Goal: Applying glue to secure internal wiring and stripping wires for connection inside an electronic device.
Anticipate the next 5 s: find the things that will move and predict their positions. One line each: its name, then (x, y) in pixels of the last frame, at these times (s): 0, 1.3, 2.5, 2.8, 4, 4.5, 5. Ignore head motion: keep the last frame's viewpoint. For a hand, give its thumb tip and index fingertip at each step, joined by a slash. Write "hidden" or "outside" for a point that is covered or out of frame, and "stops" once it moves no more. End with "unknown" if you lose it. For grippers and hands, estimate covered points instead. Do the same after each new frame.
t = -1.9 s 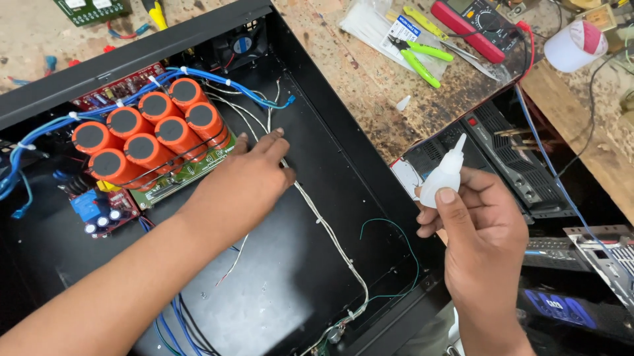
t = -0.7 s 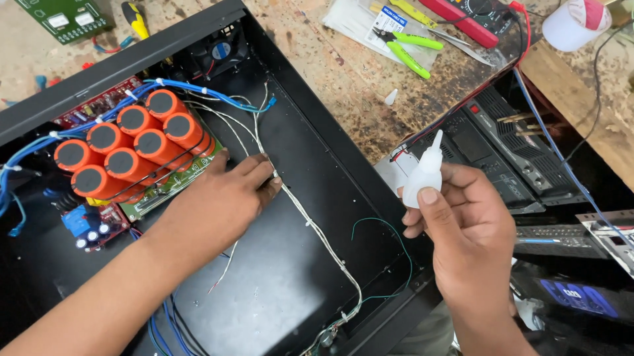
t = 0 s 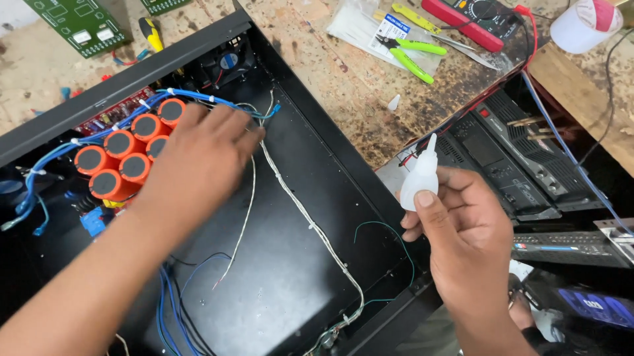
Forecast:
zip-tied blue wire bundle with spade connectors: (116, 127) (130, 115) (112, 131) stops
single white cable with red tip: (253, 193) (253, 193) (253, 193) (253, 193) (253, 193) (248, 187) (243, 155)
left hand: (238, 148)/(249, 140) (181, 12)/(157, 51) (225, 130)/(222, 140) (213, 122)/(231, 127) (266, 199)/(228, 180) (241, 211)/(229, 205) (240, 175)/(240, 192)
right hand: (421, 193)/(427, 175) (423, 201)/(423, 181) (421, 199)/(423, 179) (420, 197)/(422, 177) (422, 200)/(424, 181) (422, 201)/(422, 181) (427, 205)/(426, 181)

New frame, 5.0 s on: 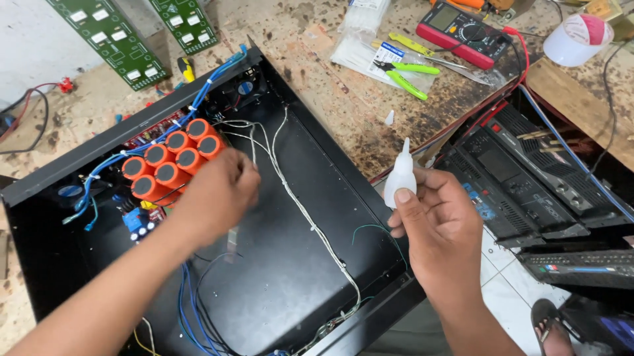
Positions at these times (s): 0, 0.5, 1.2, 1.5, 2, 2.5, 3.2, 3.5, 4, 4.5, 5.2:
small white glue bottle: (400, 178) (399, 178) (401, 176) (400, 174) (437, 120) (357, 96) (343, 95) (340, 97) stops
single white cable with red tip: (254, 158) (181, 90) (160, 109) stops
left hand: (250, 174)/(249, 188) (87, 87)/(72, 93) (234, 116)/(250, 105) (244, 128)/(259, 128) (247, 129)/(259, 133) (250, 133)/(253, 131) (241, 123)/(243, 126) (237, 126)/(245, 127) (237, 130)/(247, 119) (238, 130)/(247, 119) (227, 123)/(246, 119)
right hand: (401, 193)/(404, 174) (399, 192)/(403, 174) (397, 188)/(402, 175) (398, 186)/(403, 172) (422, 141)/(426, 127) (351, 109)/(363, 99) (340, 106)/(351, 98) (349, 109)/(356, 84) (270, 172)/(275, 161) (268, 164)/(269, 159) (267, 163)/(268, 161)

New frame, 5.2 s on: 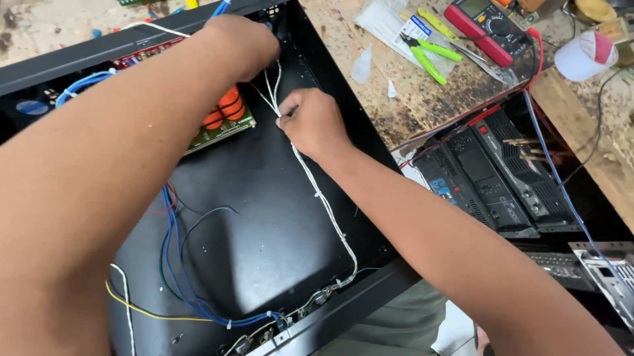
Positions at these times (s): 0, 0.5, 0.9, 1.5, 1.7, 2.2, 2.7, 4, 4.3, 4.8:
left hand: (238, 67)/(258, 68) (245, 58)/(248, 69) (248, 55)/(250, 66) (241, 56)/(268, 59) (244, 57)/(269, 57) (249, 58)/(249, 62) (246, 58)/(252, 66) (249, 60)/(260, 56) (247, 60)/(258, 63) (247, 62)/(255, 61)

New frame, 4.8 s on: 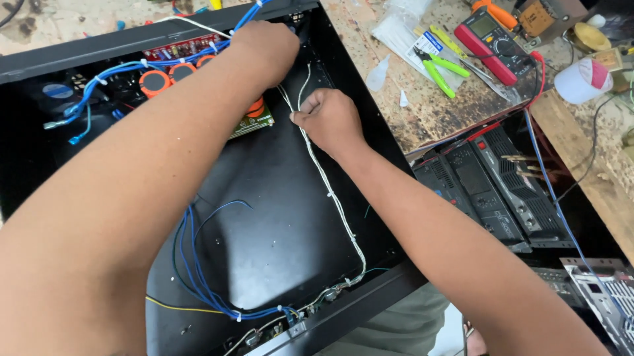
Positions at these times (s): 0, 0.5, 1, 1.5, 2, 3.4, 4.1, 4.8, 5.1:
left hand: (268, 64)/(276, 63) (266, 65)/(273, 61) (251, 66)/(249, 67) (254, 60)/(255, 65) (247, 71)/(243, 73) (265, 70)/(273, 67) (273, 74)/(283, 75) (273, 67)/(285, 68) (276, 68)/(288, 65)
right hand: (294, 115)/(306, 120) (298, 113)/(309, 117) (306, 115)/(311, 114) (310, 112)/(314, 112) (307, 112)/(313, 112) (295, 114)/(306, 118) stops

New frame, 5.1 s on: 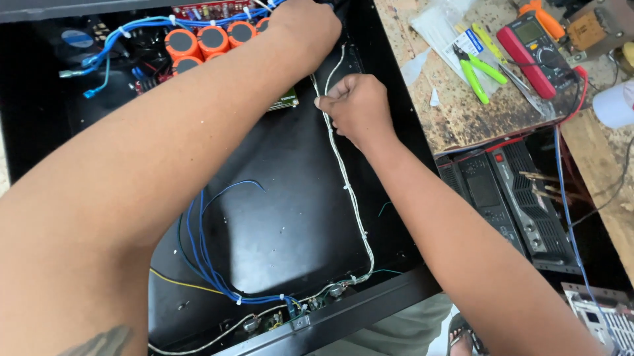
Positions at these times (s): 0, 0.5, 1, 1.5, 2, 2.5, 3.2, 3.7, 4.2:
single white cable with red tip: (263, 5) (263, 5) (263, 5) (271, 15) (277, 22) (283, 29) (258, 10) outside outside
left hand: (303, 46)/(316, 45) (299, 48)/(310, 46) (294, 47)/(307, 46) (294, 65)/(295, 43) outside outside outside (306, 70)/(318, 79) (302, 65)/(316, 69)
right hand: (318, 98)/(331, 105) (321, 99)/(335, 106) (338, 94)/(337, 96) (341, 90)/(343, 88) (306, 78)/(325, 61) (300, 53)/(320, 55) (327, 61)/(337, 49) (355, 121)/(341, 115) (350, 118)/(339, 117)

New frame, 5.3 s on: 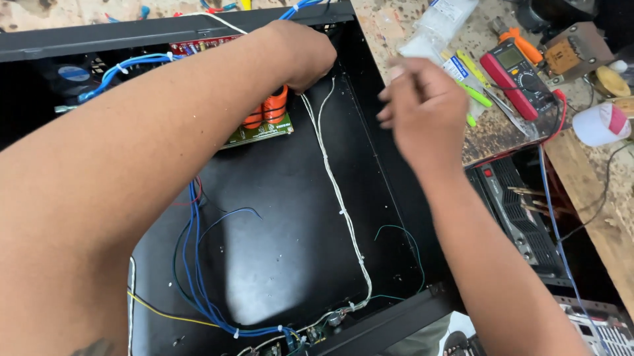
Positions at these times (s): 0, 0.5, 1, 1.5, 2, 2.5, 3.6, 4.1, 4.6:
small white glue bottle: hidden (410, 91) (425, 71) (320, 145) (320, 150) stops
left hand: (296, 80)/(302, 79) (292, 86)/(305, 77) (295, 96)/(308, 78) (295, 93)/(305, 86) (300, 97)/(306, 85) (294, 98)/(301, 83) (292, 100)/(305, 77) (297, 124)/(300, 94) (295, 109)/(308, 91)
right hand: (399, 77)/(387, 63) (398, 100)/(417, 85) (416, 68)/(439, 93) (305, 151)/(308, 152) (305, 153)/(303, 154) (306, 153)/(307, 152) (309, 154)/(321, 160) (310, 154)/(317, 158) (306, 158)/(313, 162)

